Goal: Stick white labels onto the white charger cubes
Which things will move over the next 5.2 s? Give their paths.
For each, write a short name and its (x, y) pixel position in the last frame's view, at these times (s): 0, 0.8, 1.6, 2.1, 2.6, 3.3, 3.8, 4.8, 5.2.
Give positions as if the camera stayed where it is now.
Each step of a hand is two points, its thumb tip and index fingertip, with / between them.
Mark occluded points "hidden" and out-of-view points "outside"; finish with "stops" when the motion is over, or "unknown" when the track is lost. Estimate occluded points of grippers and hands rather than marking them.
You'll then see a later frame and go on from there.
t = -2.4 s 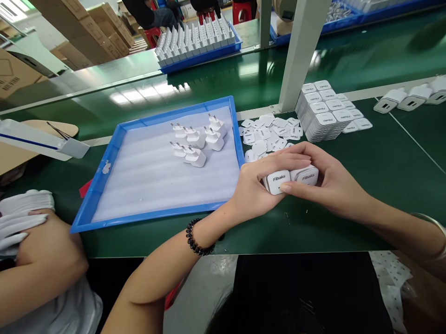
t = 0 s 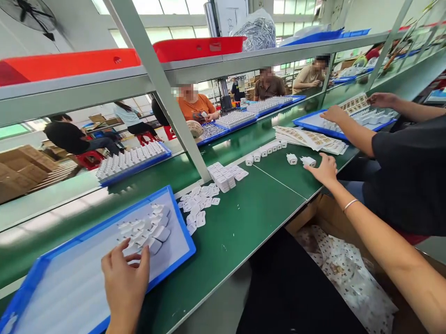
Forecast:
pair of white charger cubes: (308, 161) (289, 157) (229, 244) (216, 236) (202, 232) (201, 231) (201, 232) (201, 234) (204, 236)
white printed label: hidden hidden hidden (220, 207) (215, 212) (200, 222) (203, 223) (205, 225) (207, 227)
left hand: (148, 245)/(134, 239) (161, 248)/(160, 241) (225, 244)/(228, 226) (224, 238)/(218, 225) (213, 229)/(203, 220) (212, 229)/(200, 217) (213, 229)/(201, 220) (213, 231)/(202, 222) (218, 236)/(206, 223)
right hand: (305, 164)/(317, 154) (288, 159)/(294, 154) (227, 253)/(208, 218) (219, 211)/(222, 207) (213, 216)/(222, 213) (200, 227)/(209, 224) (201, 227)/(212, 225) (201, 230)/(220, 219) (201, 228)/(209, 226)

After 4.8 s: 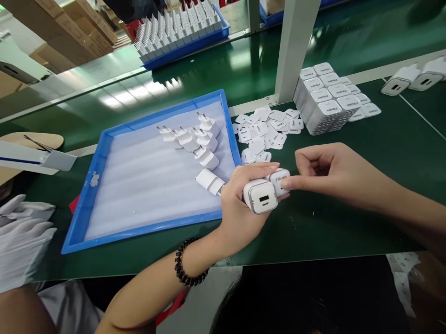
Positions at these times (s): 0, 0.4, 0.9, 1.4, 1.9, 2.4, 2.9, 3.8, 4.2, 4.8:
pair of white charger cubes: (268, 191) (274, 198) (271, 192) (279, 192) (268, 184) (268, 184) (267, 184) (267, 188) (267, 189) (269, 192)
white printed label: (280, 182) (290, 192) (286, 188) (293, 191) (280, 179) (280, 179) (279, 172) hidden hidden hidden
white printed label: hidden hidden hidden (281, 139) (304, 119) (297, 141) (275, 199) (272, 193) (272, 194) (276, 196)
left hand: (295, 199)/(278, 175) (305, 216)/(288, 183) (303, 208)/(283, 180) (306, 209)/(291, 183) (296, 196)/(280, 171) (294, 193)/(279, 170) (289, 191)/(280, 172) (289, 187)/(283, 177) (289, 190)/(287, 178) (291, 189)/(289, 182)
right hand: (275, 190)/(314, 184) (282, 193)/(287, 186) (274, 174)/(284, 181) (274, 144)/(280, 138) (294, 132)/(308, 142) (288, 140)/(311, 159) (276, 198)/(288, 203) (271, 195)/(288, 195) (273, 201)/(287, 195) (272, 201)/(292, 202)

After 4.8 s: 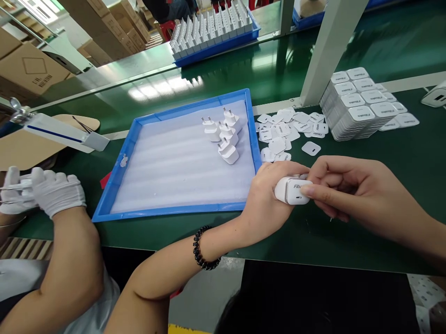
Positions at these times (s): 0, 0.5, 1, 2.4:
right hand: (295, 195)/(314, 199) (292, 192)/(319, 199) (292, 186)/(282, 161) (277, 197)/(277, 183)

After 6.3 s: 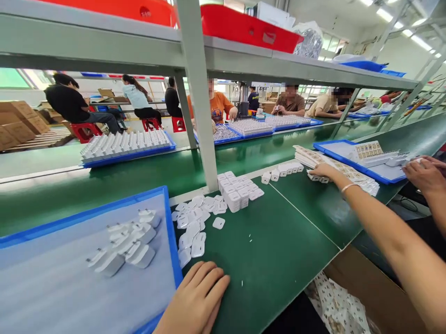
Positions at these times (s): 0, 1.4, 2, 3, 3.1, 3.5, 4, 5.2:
pair of white charger cubes: hidden (211, 272) (200, 268) (176, 260) (176, 261) (176, 261) (180, 260) (195, 271)
white printed label: hidden hidden hidden hidden hidden hidden (208, 228) (203, 258)
left hand: (218, 290)/(231, 286) (225, 285)/(220, 263) (213, 272)/(207, 252) (196, 259)/(181, 245) (196, 260)/(180, 246) (197, 260)/(181, 247) (198, 262)/(184, 247) (211, 269)/(204, 252)

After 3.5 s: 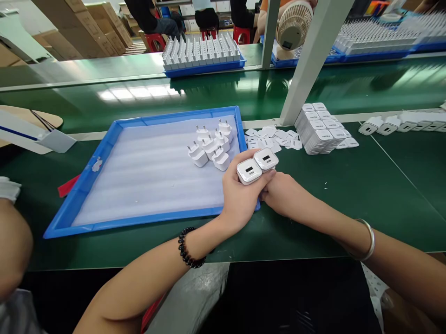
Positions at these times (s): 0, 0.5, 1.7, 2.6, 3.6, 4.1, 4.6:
pair of white charger cubes: (257, 165) (260, 166) (273, 180) (276, 184) (284, 194) (281, 188) (280, 186)
white printed label: hidden (290, 148) (289, 172) (287, 180) (297, 191) (292, 186) (291, 184)
white printed label: hidden hidden hidden hidden hidden (270, 134) (294, 156)
left hand: (279, 171)/(262, 155) (281, 174)/(265, 156) (290, 185)/(286, 168) (289, 188)/(289, 172) (291, 198)/(297, 184) (295, 199)/(291, 179) (295, 196)/(290, 177)
right hand: (264, 189)/(259, 195) (282, 158)/(291, 154) (289, 174)/(284, 171) (286, 180)/(286, 166) (278, 146)/(274, 152) (272, 138)/(279, 147) (293, 156)/(296, 154)

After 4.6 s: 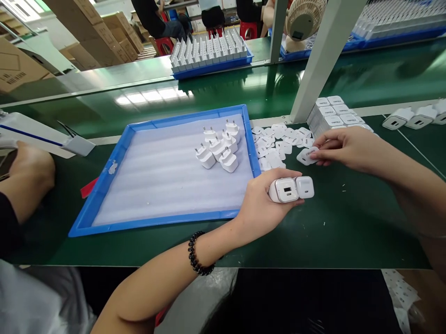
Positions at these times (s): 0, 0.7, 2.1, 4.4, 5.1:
pair of white charger cubes: (292, 189) (288, 186) (290, 190) (206, 170) (196, 184)
pair of white charger cubes: hidden hidden hidden outside (320, 198)
white printed label: (305, 187) (304, 169) (305, 170) hidden hidden
white printed label: (307, 156) (294, 186) (291, 193) hidden hidden
left hand: (308, 200)/(303, 180) (306, 193)/(301, 179) (299, 192)/(304, 186) (187, 161)/(199, 166) (370, 240)/(411, 215)
right hand: (306, 155)/(309, 153) (293, 191)/(299, 195) (283, 194)/(316, 204) outside (355, 223)/(342, 182)

